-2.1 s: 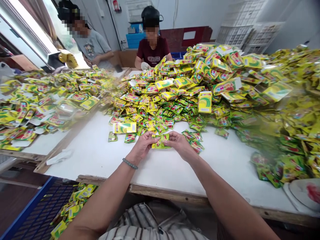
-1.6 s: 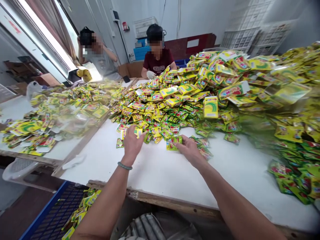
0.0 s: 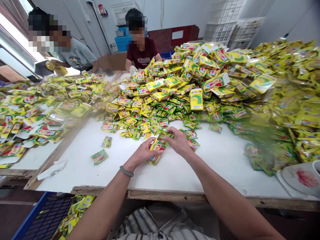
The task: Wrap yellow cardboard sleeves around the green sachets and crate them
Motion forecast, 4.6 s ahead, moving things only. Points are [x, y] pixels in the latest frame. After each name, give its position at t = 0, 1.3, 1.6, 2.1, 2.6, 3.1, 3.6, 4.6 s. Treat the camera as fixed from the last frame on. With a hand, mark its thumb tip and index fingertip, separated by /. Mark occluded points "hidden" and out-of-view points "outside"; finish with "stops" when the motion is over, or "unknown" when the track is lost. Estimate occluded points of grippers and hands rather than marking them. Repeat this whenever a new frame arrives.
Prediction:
yellow cardboard sleeve: [157, 151] [153, 150] [152, 144] [152, 146] [153, 148] [153, 152] [155, 152] [154, 150]
left hand: [163, 150]/[160, 142] [161, 144]/[157, 138] [156, 138]/[146, 129] [157, 139]/[150, 133] [157, 139]/[148, 133] [158, 142]/[149, 136] [160, 143]/[156, 137] [159, 141]/[157, 136]
right hand: [162, 137]/[164, 134] [157, 137]/[155, 147] [160, 135]/[159, 132] [159, 134]/[160, 132] [156, 139]/[157, 138] [156, 139]/[157, 143] stops

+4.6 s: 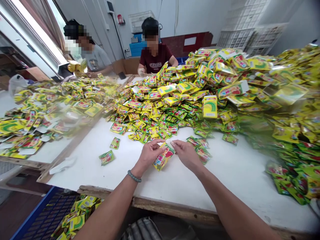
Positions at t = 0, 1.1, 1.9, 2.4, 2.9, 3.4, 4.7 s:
yellow cardboard sleeve: [163, 157] [161, 157] [161, 157] [160, 155] [120, 161] hidden hidden
bunch of green sachets: hidden hidden hidden [190, 149] [186, 149] [175, 150] [175, 142]
left hand: [168, 147]/[166, 142] [166, 147]/[165, 143] [165, 145]/[164, 141] [165, 141]/[164, 136] [124, 150]/[125, 146] [70, 178]/[69, 174] [161, 139]/[158, 140]
right hand: [171, 143]/[169, 150] [169, 147]/[166, 148] [165, 147]/[161, 146] [163, 148]/[161, 139] [182, 139]/[186, 135] [169, 159]/[168, 142] [174, 140]/[176, 139]

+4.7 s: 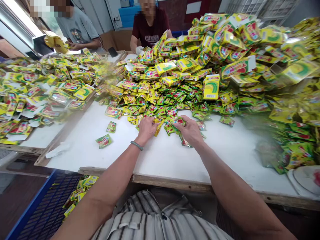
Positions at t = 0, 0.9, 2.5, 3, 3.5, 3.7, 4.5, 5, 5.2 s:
bunch of green sachets: [173, 125] [167, 126] [166, 125] [167, 128] [175, 120] [173, 122] [181, 119] [187, 118] [185, 119]
yellow cardboard sleeve: [166, 67] [166, 67] [166, 67] [166, 67] [166, 67] [166, 67] [149, 85] [157, 123] [160, 128]
left hand: [158, 122]/[156, 124] [170, 125]/[164, 124] [170, 126]/[165, 128] [171, 130]/[167, 132] [171, 121]/[167, 116] [179, 85]/[175, 67] [155, 90]/[150, 88] [161, 126]/[156, 115] [164, 129]/[160, 122]
right hand: [172, 122]/[175, 122] [169, 126]/[169, 123] [169, 123]/[173, 125] [167, 127]/[171, 132] [172, 122]/[172, 121] [170, 124]/[170, 123] [175, 120]/[174, 120] [181, 116]/[180, 115] [179, 117]/[179, 118]

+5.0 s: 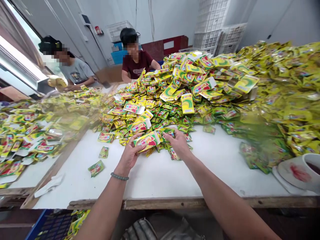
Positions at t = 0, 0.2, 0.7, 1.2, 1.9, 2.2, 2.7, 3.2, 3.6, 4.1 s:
bunch of green sachets: [167, 134] [167, 135] [166, 139] [160, 138] [158, 143] hidden hidden hidden hidden hidden
yellow cardboard sleeve: [147, 141] [150, 146] [152, 149] [152, 152] [152, 152] [150, 153] [150, 145] [152, 149] [148, 144] [152, 150]
left hand: [147, 145]/[143, 135] [150, 147]/[148, 140] [153, 146]/[151, 141] [156, 149]/[155, 143] [159, 151]/[157, 143] [155, 147]/[154, 142] [152, 141]/[143, 132] [156, 146]/[151, 136] [150, 141]/[143, 131] [154, 144]/[149, 138]
right hand: [163, 133]/[164, 132] [163, 134]/[164, 134] [162, 140]/[162, 138] [160, 139]/[157, 133] [159, 141]/[158, 143] [155, 143]/[154, 144] [160, 136]/[159, 132] [152, 145]/[154, 146] [155, 140]/[153, 136] [155, 142]/[152, 137]

